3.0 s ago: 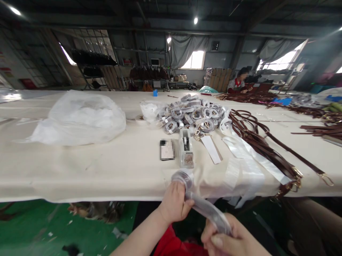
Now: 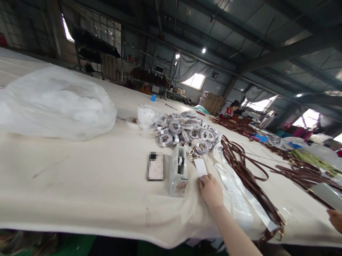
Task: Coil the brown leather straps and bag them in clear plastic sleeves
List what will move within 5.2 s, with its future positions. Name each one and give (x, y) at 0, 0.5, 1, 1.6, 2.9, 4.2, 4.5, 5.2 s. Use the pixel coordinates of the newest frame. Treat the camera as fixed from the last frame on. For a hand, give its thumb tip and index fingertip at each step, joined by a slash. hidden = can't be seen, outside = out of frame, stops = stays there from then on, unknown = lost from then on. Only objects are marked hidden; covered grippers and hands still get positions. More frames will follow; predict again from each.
white paper strip: (201, 169) (202, 169) (209, 189) outside outside outside outside outside
right hand: (202, 180)/(202, 179) (204, 179)/(203, 184) (224, 203)/(218, 196) outside outside unknown

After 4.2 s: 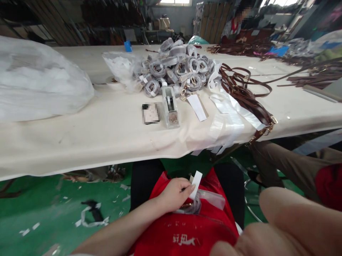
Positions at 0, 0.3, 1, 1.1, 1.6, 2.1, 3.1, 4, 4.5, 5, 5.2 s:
coiled strap in plastic sleeve: (190, 205) (191, 204) (188, 200) (187, 201) (193, 199) (193, 201) (180, 201) hidden hidden (177, 164) (172, 163)
white paper strip: (196, 185) (195, 185) (193, 181) (193, 181) (195, 183) (194, 185) (185, 189) hidden hidden (173, 169) (172, 163)
piece of clear tape: hidden hidden hidden hidden hidden hidden hidden hidden (169, 112) (183, 126) (181, 152)
left hand: (196, 186)/(188, 199) (194, 185)/(185, 196) (192, 182)/(190, 193) (192, 183)/(190, 193) (192, 188)/(188, 183) (192, 192)/(189, 184) (187, 179)/(185, 190) unknown

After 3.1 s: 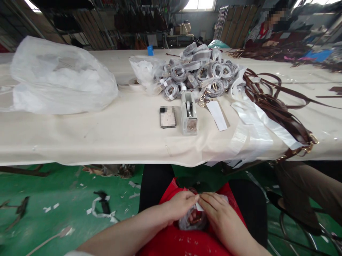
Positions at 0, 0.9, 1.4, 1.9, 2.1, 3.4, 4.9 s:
coiled strap in plastic sleeve: (192, 218) hidden hidden (194, 177) (189, 175) (197, 178) (198, 197)
white paper strip: (199, 205) hidden hidden (189, 181) (188, 175) (193, 173) (187, 188)
piece of clear tape: hidden hidden (189, 118) (203, 135) (199, 165) (198, 182) hidden
right hand: (210, 209)/(194, 199) (204, 118)/(202, 115) (190, 120)/(192, 124) (201, 134)/(201, 140) (203, 164)/(206, 175) (202, 183)/(197, 191) (196, 207)/(191, 198)

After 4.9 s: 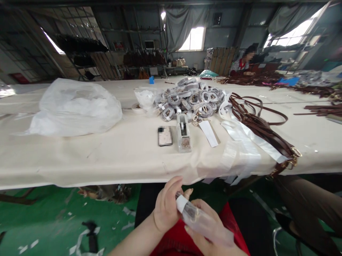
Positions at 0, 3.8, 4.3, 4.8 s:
clear plastic sleeve: hidden (208, 172) (236, 170) (224, 196)
left hand: (185, 191)/(182, 183) (201, 191)/(200, 188) unknown

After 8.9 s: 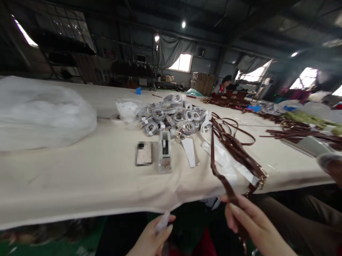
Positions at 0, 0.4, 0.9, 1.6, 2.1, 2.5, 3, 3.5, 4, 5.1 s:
clear plastic sleeve: hidden (162, 233) outside outside outside outside (159, 250) (165, 249) (168, 253) outside
brown leather strap: (216, 173) (188, 179) (216, 188) (225, 197) (222, 194) (217, 197) (239, 210) (192, 186) (250, 190) (246, 189)
right hand: (231, 205)/(221, 200) outside (200, 213)/(198, 208) (198, 218)/(192, 233) (202, 215)/(200, 240) (198, 218)/(196, 243) (194, 233)/(187, 243) outside (229, 233)/(220, 225) (244, 216)/(241, 220)

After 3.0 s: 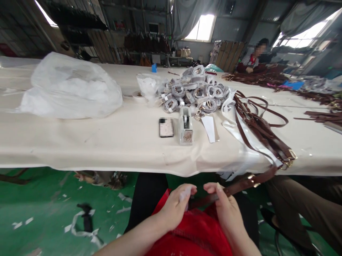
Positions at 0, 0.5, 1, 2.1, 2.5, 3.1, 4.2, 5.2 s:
clear plastic sleeve: (185, 195) (190, 194) (192, 198) (203, 216) (203, 219) (202, 208) (199, 206) (202, 198)
brown leather strap: (263, 176) (214, 155) (288, 154) (286, 151) (298, 158) (255, 160) (265, 180) (234, 161)
left hand: (190, 190)/(196, 193) (200, 190)/(202, 187) (199, 200)/(191, 204) (210, 232)/(206, 225) (208, 213)/(207, 228) (204, 197)/(202, 220) (204, 195)/(198, 215) (208, 201)/(207, 211)
right hand: (215, 188)/(208, 194) (197, 203)/(198, 210) (256, 187)/(246, 181) (277, 175)/(274, 176) (299, 173)/(267, 175) (221, 188)/(211, 177) (234, 190)/(223, 192) (226, 180)/(221, 178)

